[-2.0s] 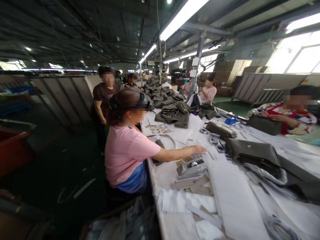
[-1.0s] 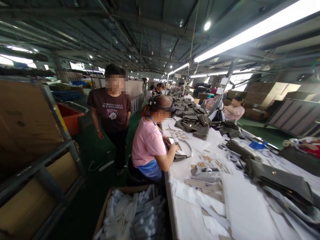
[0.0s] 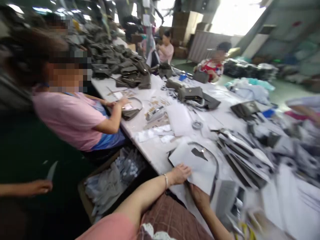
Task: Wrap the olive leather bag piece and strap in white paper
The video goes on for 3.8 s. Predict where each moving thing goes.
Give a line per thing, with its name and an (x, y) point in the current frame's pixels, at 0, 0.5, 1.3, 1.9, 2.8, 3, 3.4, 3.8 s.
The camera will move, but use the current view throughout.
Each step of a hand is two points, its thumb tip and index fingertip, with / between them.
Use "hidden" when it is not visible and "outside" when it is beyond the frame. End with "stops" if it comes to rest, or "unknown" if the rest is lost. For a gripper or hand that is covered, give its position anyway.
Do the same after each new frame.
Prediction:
white wrapping sheet: (196, 168) (205, 158) (202, 151) (199, 148) (201, 148) stops
left hand: (185, 178)/(190, 175) (188, 179)/(193, 175) (187, 177)/(192, 177) (185, 177)/(192, 176) (187, 172)/(188, 173) (187, 168)/(189, 169) (188, 170)/(189, 170) (188, 172)/(187, 170)
right hand: (188, 182)/(186, 178) (199, 190)/(194, 183) (191, 183)/(190, 179) (194, 173)/(192, 170) (190, 171)/(190, 170) stops

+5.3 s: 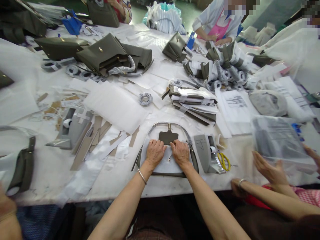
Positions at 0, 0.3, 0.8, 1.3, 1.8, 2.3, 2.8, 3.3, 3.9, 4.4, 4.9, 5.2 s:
olive leather handbag: (168, 147) (168, 146) (167, 152) stops
white wrapping sheet: (167, 157) (167, 158) (155, 158) stops
left hand: (165, 147)/(162, 147) (166, 147)/(163, 147) (155, 146)/(161, 142) (171, 164)/(173, 166) (169, 176)/(173, 165) (169, 180)/(172, 167) (168, 177)/(172, 167) (167, 173)/(170, 167) (167, 181)/(170, 168) (163, 182)/(171, 167) (162, 121)/(161, 117) (159, 99)/(157, 99)
right hand: (171, 143)/(173, 143) (171, 142)/(179, 132) (171, 147)/(174, 152) (168, 149)/(173, 152) (168, 149)/(172, 151) (168, 149)/(172, 152) (170, 164)/(168, 166) (169, 163)/(166, 163) (168, 161)/(168, 164) (173, 160)/(177, 148) (167, 162)/(167, 151) (166, 163)/(167, 151)

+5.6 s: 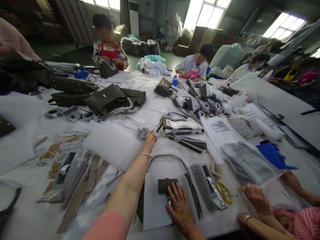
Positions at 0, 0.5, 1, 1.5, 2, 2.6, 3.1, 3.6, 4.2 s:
folded white paper pad: hidden hidden hidden (156, 129) (165, 198) (167, 203) (173, 205) (171, 207) (168, 204)
right hand: (169, 203)/(168, 187) (169, 203)/(168, 188) (170, 204)/(168, 188) (170, 204)/(169, 186) (190, 187)/(185, 181) (180, 199)/(177, 195) (183, 197)/(178, 193) (178, 225)/(169, 200) (178, 209)/(168, 200)

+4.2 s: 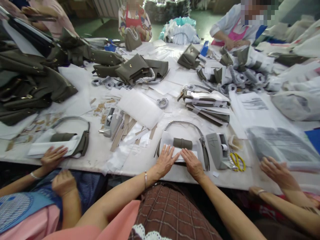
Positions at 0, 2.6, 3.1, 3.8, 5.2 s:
white foam roll: hidden (108, 205) (158, 167) (157, 161) hidden
left hand: (172, 158)/(179, 152) (104, 142)/(107, 145) (133, 158)/(135, 159) (155, 156)/(156, 157) (177, 156)/(183, 148)
right hand: (187, 159)/(180, 151) (184, 162)/(177, 153) (183, 160)/(176, 151) (181, 165)/(176, 150) (185, 159)/(179, 152)

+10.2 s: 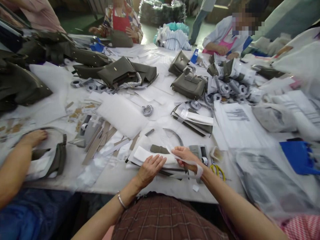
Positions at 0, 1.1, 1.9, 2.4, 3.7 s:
olive leather handbag: (160, 157) (160, 157) (160, 157) (152, 159) (156, 157)
white wrapping sheet: (145, 145) (145, 145) (145, 145) (131, 145) (142, 147)
folded white paper pad: (154, 158) (154, 158) (154, 158) (126, 150) (150, 160)
long translucent paper strip: (179, 157) (168, 167) (155, 169) (133, 162) (162, 155)
left hand: (157, 167)/(166, 160) (158, 168)/(168, 163) (150, 169)/(158, 165) (137, 163)/(144, 153) (153, 170)/(162, 167)
right hand: (171, 151)/(175, 153) (176, 166)/(176, 163) (184, 139)/(183, 137) (164, 137)/(164, 132) (165, 177)/(166, 179)

